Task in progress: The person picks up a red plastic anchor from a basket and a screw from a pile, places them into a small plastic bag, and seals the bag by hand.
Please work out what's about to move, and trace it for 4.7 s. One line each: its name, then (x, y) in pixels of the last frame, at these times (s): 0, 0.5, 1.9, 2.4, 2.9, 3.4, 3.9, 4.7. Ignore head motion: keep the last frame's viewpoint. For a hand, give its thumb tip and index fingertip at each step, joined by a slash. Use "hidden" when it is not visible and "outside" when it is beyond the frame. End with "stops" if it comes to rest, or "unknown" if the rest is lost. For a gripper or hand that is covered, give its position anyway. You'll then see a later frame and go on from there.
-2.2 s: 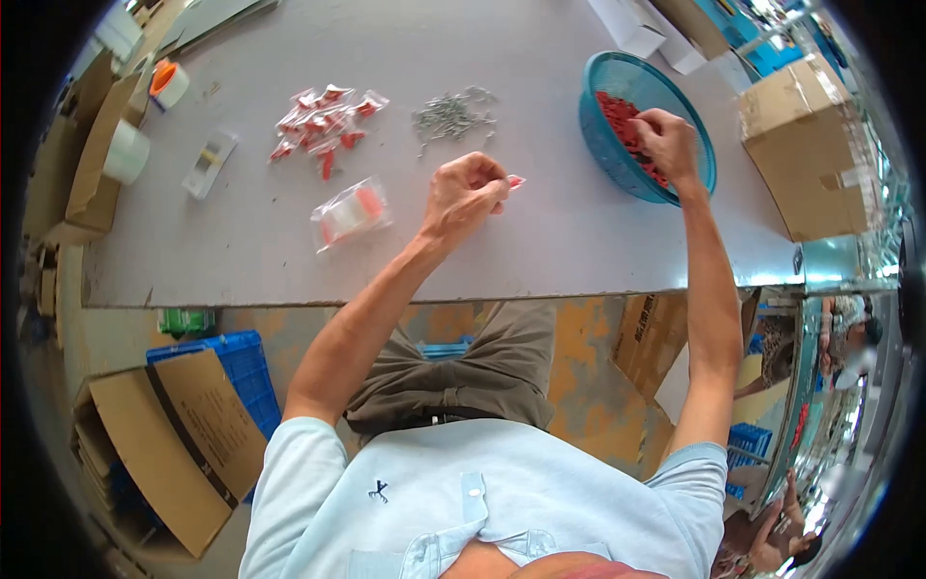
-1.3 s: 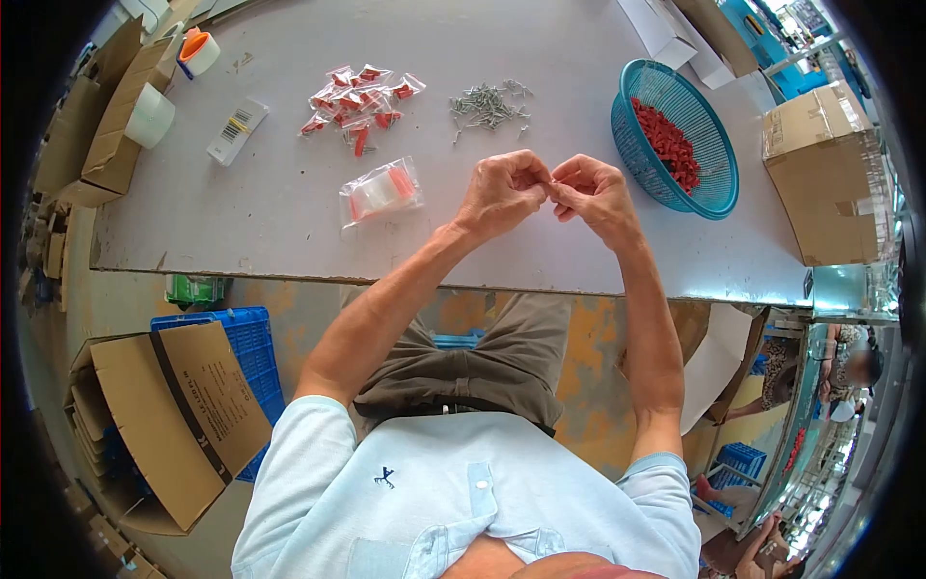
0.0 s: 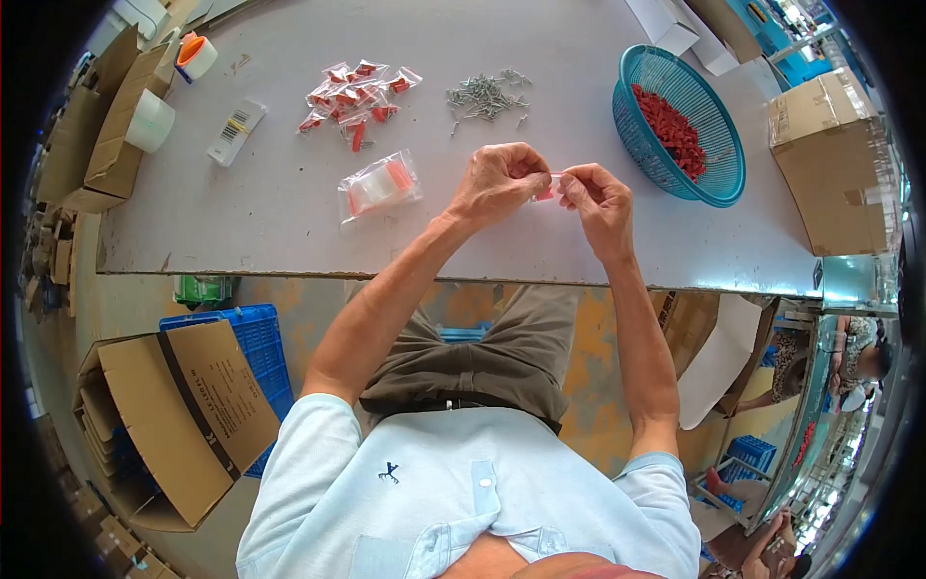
small clear zip bag: (548, 190) (550, 192) (311, 100) hidden hidden hidden hidden hidden
small clear zip bag: hidden hidden hidden hidden hidden (411, 158) (436, 190) (494, 208)
left hand: (545, 179)/(545, 175) (549, 184)/(548, 180) (317, 108)/(310, 101) (375, 211)/(374, 193) (377, 209)/(376, 192) (379, 208)/(376, 193) (424, 201)/(423, 198) (467, 207)/(466, 208)
right hand: (564, 177)/(560, 178) (558, 182)/(554, 183) (445, 166)/(444, 158) (411, 173)/(397, 173) (393, 177)/(403, 174) (429, 150)/(422, 150) (447, 185)/(452, 178) (492, 180)/(497, 182)

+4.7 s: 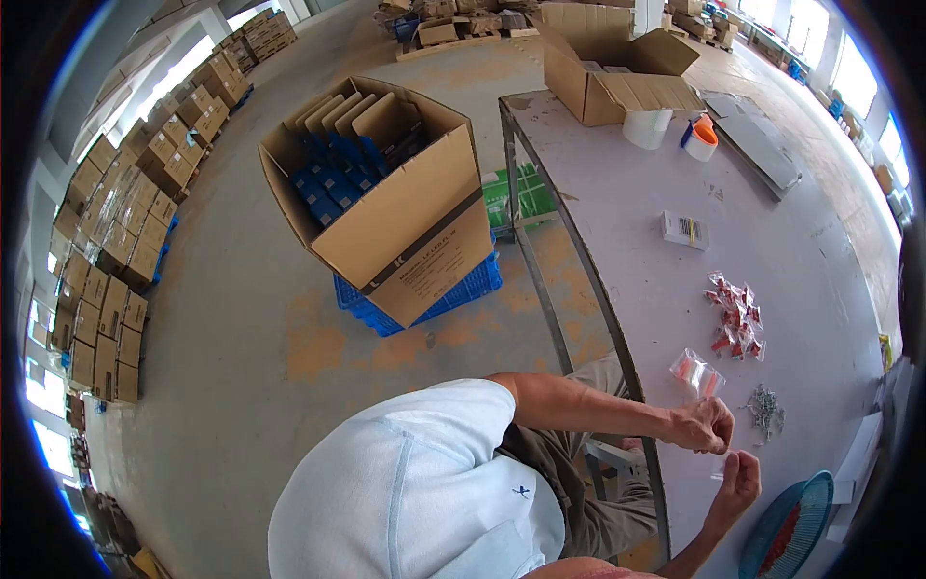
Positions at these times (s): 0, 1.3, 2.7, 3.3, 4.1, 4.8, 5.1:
small clear zip bag: (721, 466) (737, 461) (732, 474) (731, 480) (741, 464) (745, 459) (745, 455)
left hand: (720, 451)/(718, 451) (728, 462)/(728, 459) (723, 474)/(726, 473) (720, 488)/(722, 485) (739, 458)/(738, 455) (742, 450)/(743, 450) (742, 448)/(745, 447)
right hand: (735, 455)/(733, 458) (736, 476)/(734, 472) (733, 483)/(730, 476) (729, 495)/(725, 488) (737, 470)/(737, 472) (762, 452)/(779, 432) (765, 430)/(772, 414)

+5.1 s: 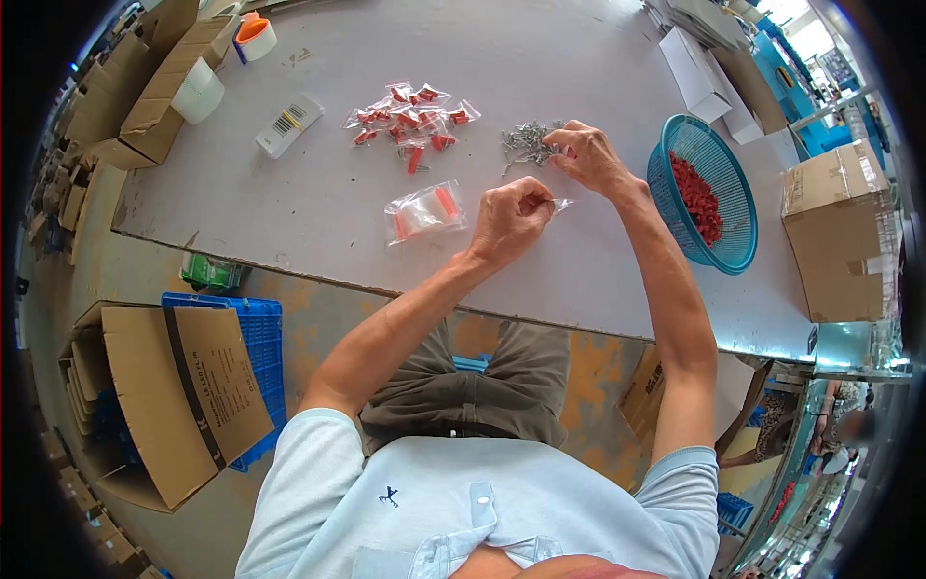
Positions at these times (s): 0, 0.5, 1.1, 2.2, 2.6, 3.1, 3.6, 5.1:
small clear zip bag: (560, 206) (553, 195) (541, 185) (546, 196) (552, 204) (548, 192) (554, 198) (558, 208)
small metal screw: hidden (552, 147) (559, 193) (546, 194) hidden hidden hidden hidden
small metal screw: hidden hidden hidden hidden hidden (563, 167) (554, 196) hidden
left hand: (547, 205)/(550, 201) (542, 195)/(542, 191) (532, 184)/(529, 183) (539, 193)/(540, 193) (546, 202)/(547, 199) (539, 192)/(539, 192) (545, 196)/(545, 193) (538, 201)/(543, 199)
right hand: (557, 158)/(546, 140) (554, 149)/(551, 145) (566, 184)/(563, 183) (548, 194)/(549, 183) (557, 205)/(555, 198) (565, 172)/(572, 167) (557, 197)/(561, 189) (685, 191)/(684, 173)

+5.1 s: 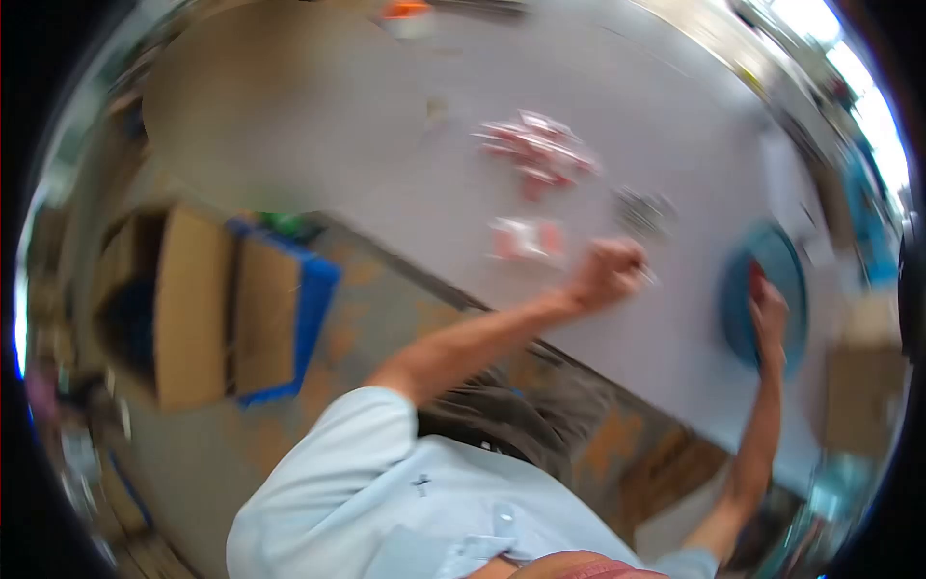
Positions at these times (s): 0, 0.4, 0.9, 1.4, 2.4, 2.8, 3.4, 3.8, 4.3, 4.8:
small clear zip bag: (647, 276) (650, 275) (651, 270) (654, 277) (649, 288) (649, 276) (647, 284) (654, 279) (647, 297) (650, 303)
red plastic anchors: hidden (765, 292) (665, 289) (654, 282) (651, 287) (655, 290) (649, 283) hidden hidden hidden
left hand: (632, 265)/(637, 264) (643, 271)/(645, 269) (644, 268)/(645, 263) (647, 275)/(650, 269) (646, 283)/(649, 281) (643, 271)/(644, 269) (643, 276)/(647, 274) (648, 285)/(652, 280) (649, 280)/(644, 285) (650, 296)/(651, 288)
right hand: (754, 295)/(758, 278) (769, 291)/(768, 284) (672, 297)/(671, 289) (661, 283)/(661, 274) (656, 286)/(655, 285) (660, 293)/(659, 286) (654, 282)/(654, 278) (652, 290)/(657, 292) (654, 298)/(658, 292) (659, 298)/(657, 295)

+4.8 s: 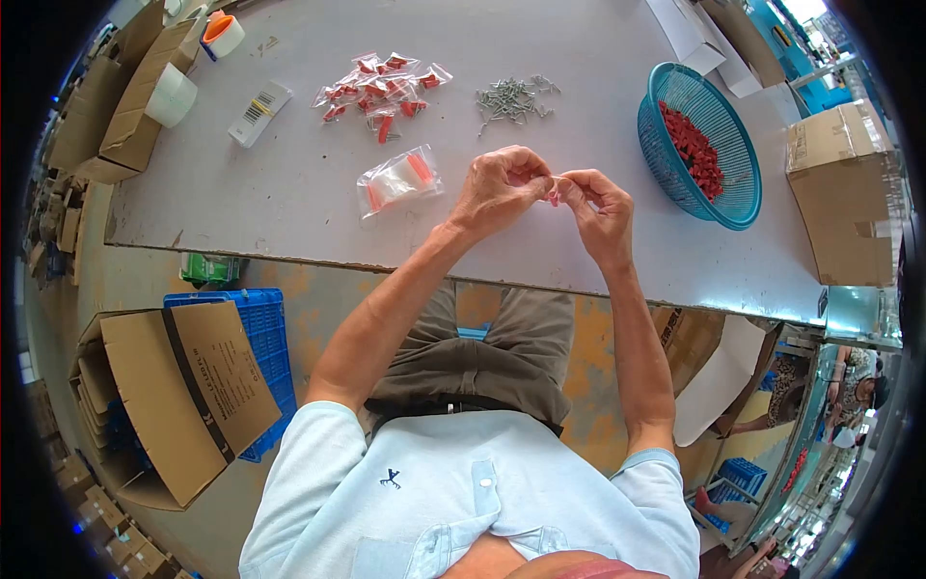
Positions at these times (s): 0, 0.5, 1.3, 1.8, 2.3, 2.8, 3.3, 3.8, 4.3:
small clear zip bag: (554, 191) (548, 197) (550, 195) (546, 199) (369, 91) hidden hidden hidden hidden
left hand: (550, 183)/(548, 174) (546, 183)/(546, 179) (537, 180)/(539, 176) (537, 185)/(536, 179) (367, 78)/(369, 74) (398, 203)/(400, 184) (396, 203)/(402, 186) (393, 202)/(406, 179) (395, 203)/(400, 190)
right hand: (561, 182)/(559, 179) (558, 183)/(555, 181) (562, 179)/(559, 181) (557, 184)/(556, 181) (511, 190)/(506, 187) (437, 170)/(430, 161) (416, 167)/(423, 169) (417, 164)/(419, 167) (409, 176)/(420, 174)

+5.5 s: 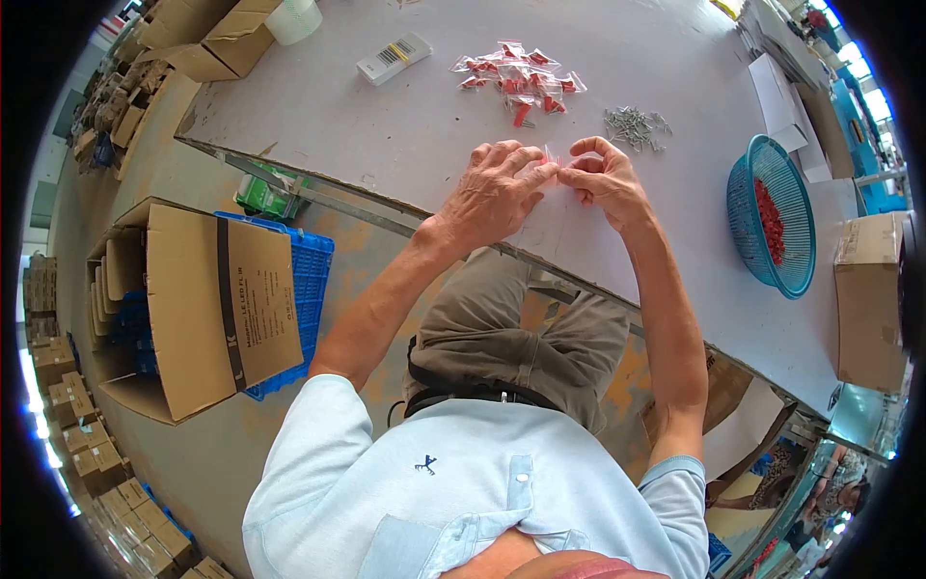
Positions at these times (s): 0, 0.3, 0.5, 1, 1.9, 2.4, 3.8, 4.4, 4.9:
small clear zip bag: hidden (563, 171) (574, 169) (634, 190) (657, 216) (665, 216) (635, 183) (634, 180) (634, 175)
clear pack of empty zip bags: (538, 164) (537, 165) (538, 164) (511, 165) stops
left hand: (539, 194)/(555, 165) (541, 191)/(548, 169) (539, 189)/(546, 167) (607, 193)/(611, 159) (649, 219)/(644, 215) (655, 229)/(654, 225) (625, 180)/(626, 177) stops
right hand: (558, 170)/(570, 155) (572, 171)/(573, 158) (585, 170)/(584, 163) (648, 193)/(647, 180) (675, 223)/(681, 218) (668, 226)/(661, 227) (634, 142)/(638, 122) (638, 139)/(636, 136) (651, 137)/(647, 133)

